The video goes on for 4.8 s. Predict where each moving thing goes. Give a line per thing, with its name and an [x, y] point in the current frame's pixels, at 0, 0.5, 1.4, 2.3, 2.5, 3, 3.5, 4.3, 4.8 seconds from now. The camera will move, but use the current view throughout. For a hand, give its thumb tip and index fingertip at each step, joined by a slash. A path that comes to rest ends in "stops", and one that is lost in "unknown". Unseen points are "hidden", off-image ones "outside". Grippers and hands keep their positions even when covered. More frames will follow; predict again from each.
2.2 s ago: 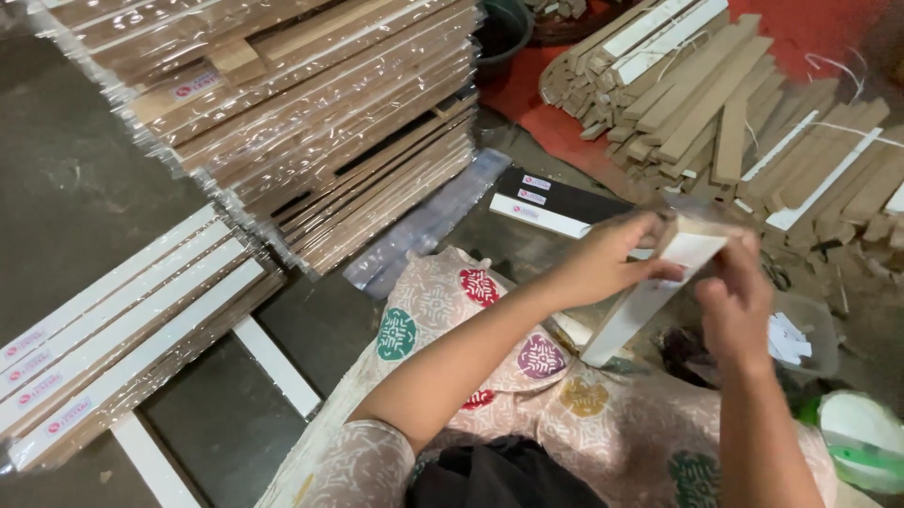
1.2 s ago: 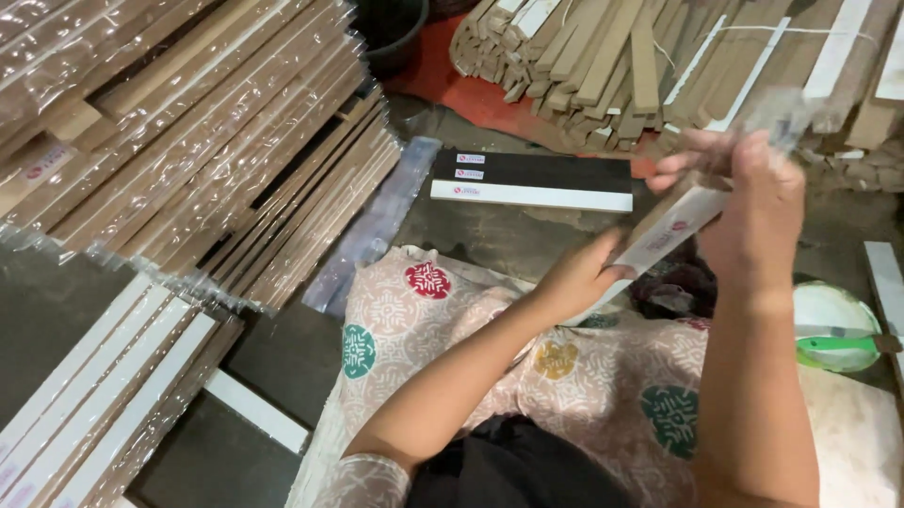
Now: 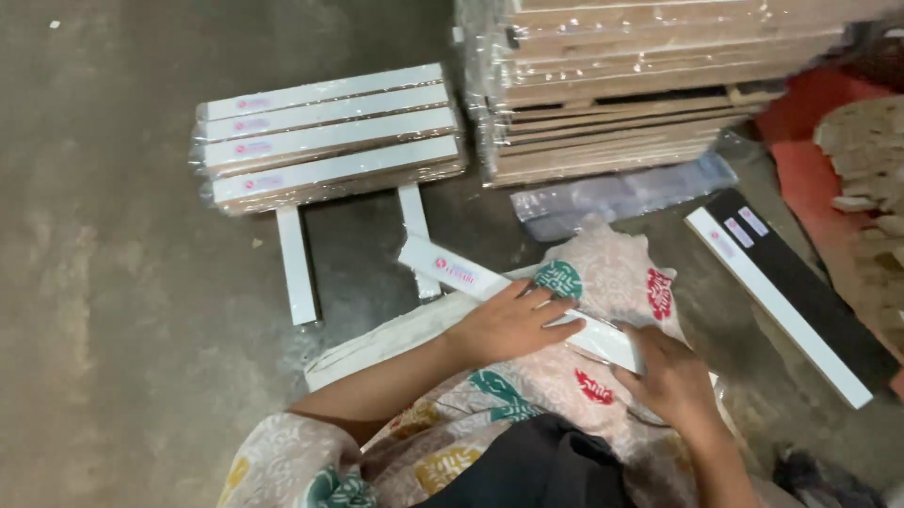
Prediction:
white labeled wooden strip: [520, 301] [350, 167] [343, 159] [326, 166] stops
white labeled wooden strip: [778, 306] [778, 306] [778, 306] [763, 307] [760, 294] [755, 342] [869, 302] [840, 328] [828, 386]
clear plastic sleeve: [517, 299] [347, 167] [341, 159] [326, 166] stops
clear plastic sleeve: hidden hidden hidden [634, 185] [666, 174] [678, 207] [764, 170] [845, 178] outside
left hand: [544, 324]/[578, 320] [342, 180]/[366, 155] [370, 190]/[379, 153] [541, 222]/[530, 217] [589, 193]/[565, 215] [681, 218]/[703, 206] [776, 168]/[772, 148] [863, 215]/[851, 141] outside
right hand: [616, 366]/[619, 325] [704, 328]/[712, 306] [763, 348]/[762, 361] [790, 348]/[817, 332] [806, 338]/[823, 341] [805, 398]/[797, 422] [862, 436]/[903, 417] [849, 433]/outside outside

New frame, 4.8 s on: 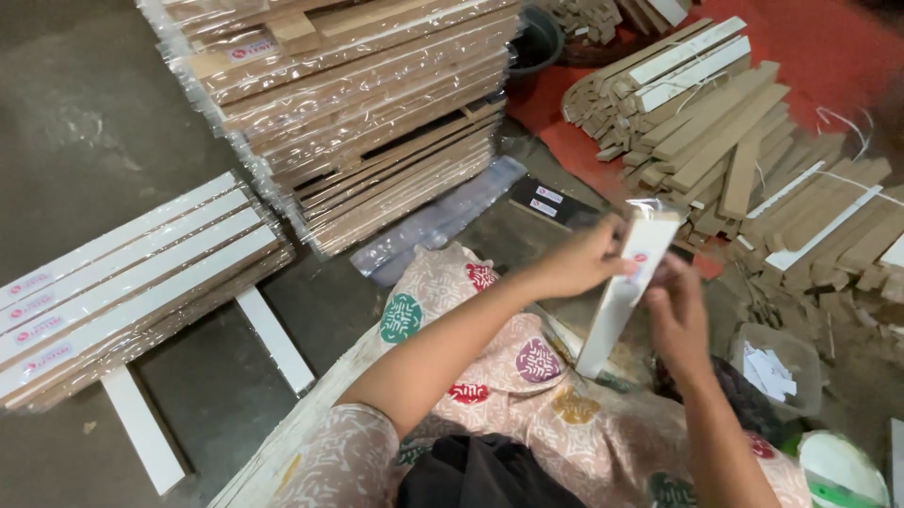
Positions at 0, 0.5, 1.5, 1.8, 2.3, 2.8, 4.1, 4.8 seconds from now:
white labeled wooden strip: [626, 294] [728, 329] [700, 298] [505, 215] [346, 340] [195, 340] [174, 351] [174, 351]
black labeled wooden strip: [582, 223] [582, 223] [582, 223] [582, 223] [582, 223] [582, 223] [588, 240] [639, 305]
clear plastic sleeve: [643, 219] [775, 308] [700, 298] [503, 213] [341, 342] [190, 343] [174, 351] [174, 351]
clear plastic sleeve: hidden hidden hidden hidden hidden hidden [439, 218] [455, 206]
left hand: [640, 267]/[632, 240] [632, 359]/[654, 334] [651, 340]/[646, 315] [548, 260]/[496, 228] [364, 350]/[363, 321] [207, 345]/[208, 318] [378, 275]/[368, 278] [460, 199]/[470, 190]
right hand: [653, 286]/[663, 256] [889, 253]/[855, 270] [734, 268]/[714, 262] [578, 313]/[595, 278] [460, 334]/[449, 298] [556, 290]/[561, 272] [626, 267]/[639, 258] [660, 340]/[661, 301]

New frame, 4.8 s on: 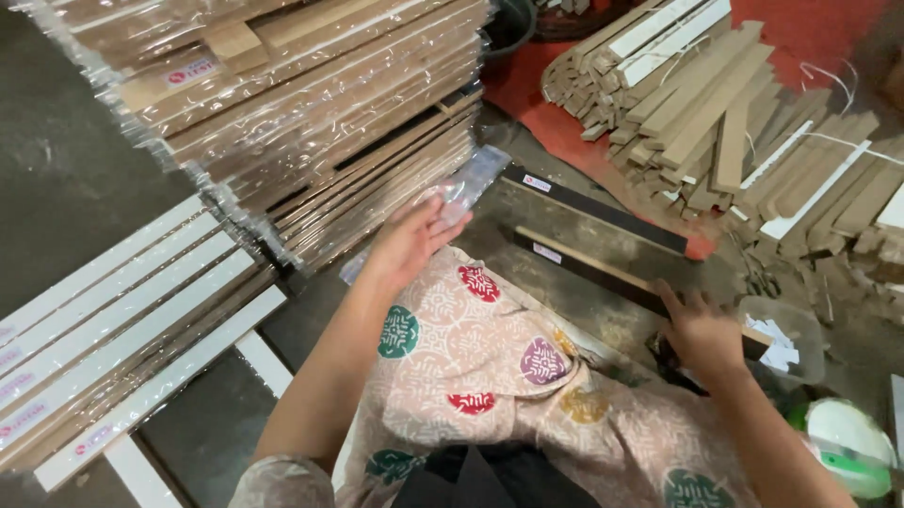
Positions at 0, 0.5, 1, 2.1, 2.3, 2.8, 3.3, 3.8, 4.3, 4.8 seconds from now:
black labeled wooden strip: [638, 289] [623, 226] [623, 243] [630, 273] [672, 298] [719, 309] [701, 309] [693, 297] [481, 257] [330, 380]
clear plastic sleeve: [441, 209] [502, 147] [507, 132] [662, 179] [718, 219] [831, 261] [772, 275] [692, 297] [479, 255] [327, 381]
left hand: [445, 202]/[455, 190] [504, 144]/[505, 126] [525, 151]/[491, 105] [661, 235]/[653, 203] [711, 266]/[703, 241] [640, 337]/[650, 310] [705, 331]/[719, 294] [642, 337]/[649, 309] [528, 318]/[502, 287] [320, 397]/[329, 356]
right hand: [662, 321]/[660, 282] [664, 322]/[675, 292] [668, 334]/[687, 291] [592, 321]/[597, 312] [695, 297]/[711, 244] outside outside/[838, 196] [789, 238]/[736, 238] [575, 343]/[581, 292] [440, 373]/[432, 324]

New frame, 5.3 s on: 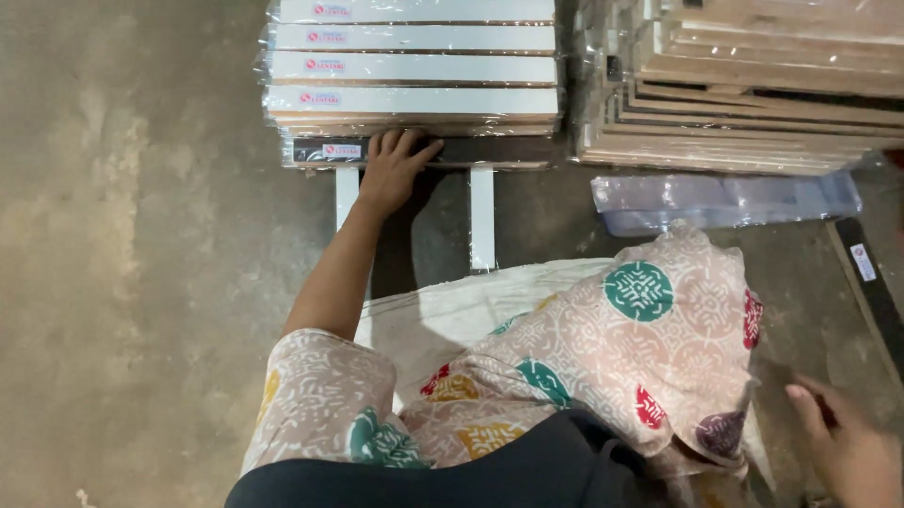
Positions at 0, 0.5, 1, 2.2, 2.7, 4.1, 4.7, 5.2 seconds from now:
black labeled wooden strip: [873, 294] [873, 294] [856, 321] outside outside outside outside outside
clear plastic sleeve: hidden hidden [638, 191] outside outside outside outside outside
left hand: [415, 163]/[440, 141] [588, 243]/[600, 210] [600, 220]/[616, 191] outside outside outside [822, 497]/[848, 476] outside
right hand: [794, 396]/[802, 384] [878, 401]/[879, 432] [876, 401]/outside outside outside outside outside outside

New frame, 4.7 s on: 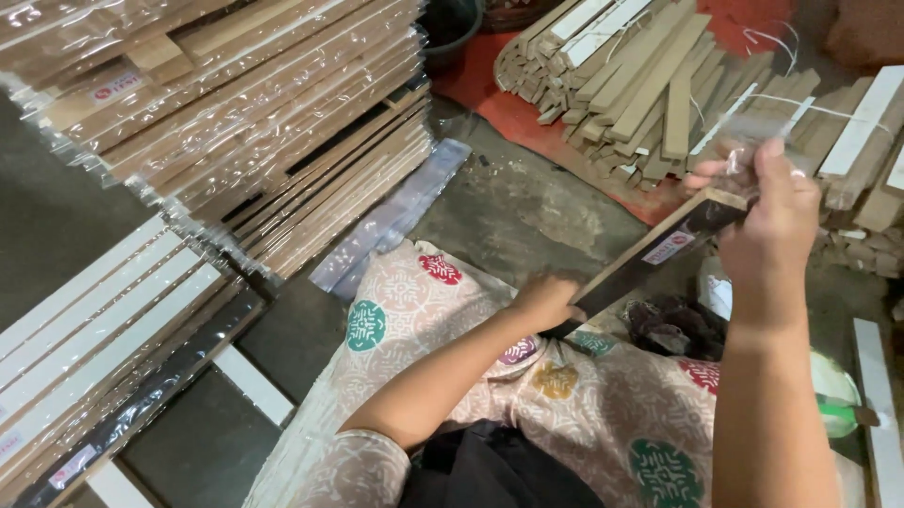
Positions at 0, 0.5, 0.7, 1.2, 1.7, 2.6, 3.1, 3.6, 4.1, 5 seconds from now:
black labeled wooden strip: [643, 265] [642, 261] [645, 261] [523, 189] [403, 340] [197, 375] [185, 379] [165, 390] stops
clear plastic sleeve: [685, 226] [650, 254] [645, 261] [521, 186] [400, 341] [194, 377] [182, 381] [165, 390] stops
plain white wooden strip: [726, 116] [726, 116] [726, 116] [726, 116] [726, 116] [726, 116] [726, 116] [726, 116] [726, 116] [743, 126]
left hand: [586, 318]/[584, 291] [615, 294]/[608, 279] [606, 304]/[603, 288] [555, 254]/[536, 254] [399, 379]/[385, 337] [160, 397]/[171, 361] [175, 399]/[179, 359] [273, 321]/[257, 318] [511, 203]/[510, 185] [515, 207]/[522, 202]
right hand: [769, 144]/[722, 151] [770, 169]/[709, 146] [710, 213]/[671, 196] [529, 314]/[558, 243] [466, 359]/[439, 323] [546, 296]/[543, 281] [593, 299]/[592, 285] [640, 301]/[641, 298] [641, 242]/[654, 228] [709, 163]/[717, 181]

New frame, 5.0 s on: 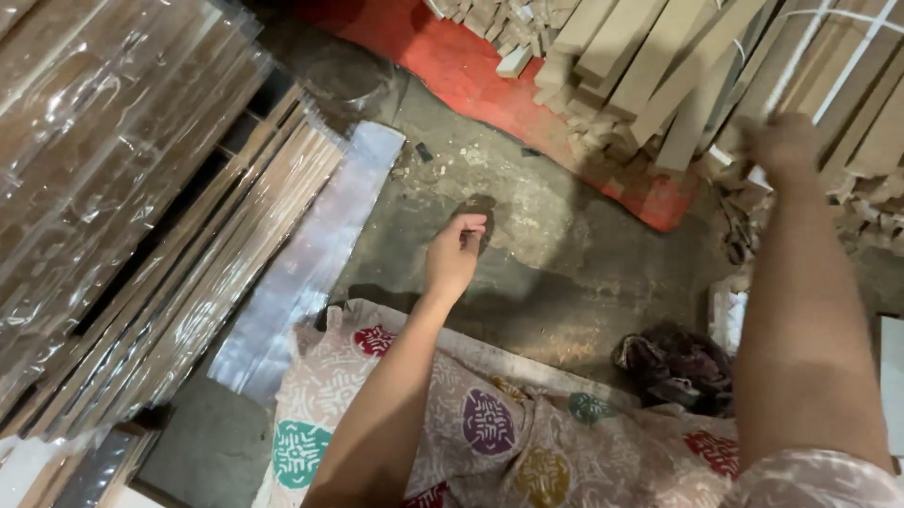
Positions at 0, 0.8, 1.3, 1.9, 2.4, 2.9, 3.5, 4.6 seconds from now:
plain white wooden strip: [798, 59] [816, 37] [779, 19] [797, 84] outside [779, 126] [524, 385] [708, 296]
dark crumpled rag: [675, 367] [675, 367] [675, 367] [675, 367] [675, 367] [675, 367] [675, 367] [802, 415]
left hand: [475, 233]/[485, 221] [487, 237]/[497, 226] [489, 234]/[498, 222] [492, 240]/[498, 232] [489, 252]/[499, 237] [491, 250]/[500, 240] [420, 316]/[476, 393] [648, 323]/[651, 350]
right hand: [739, 118]/[747, 146] [742, 121]/[776, 90] [750, 58]/[772, 67] [799, 178]/[776, 161] [837, 205]/[858, 197] [820, 228]/[767, 226] [665, 364]/[659, 359] [852, 413]/[869, 406]

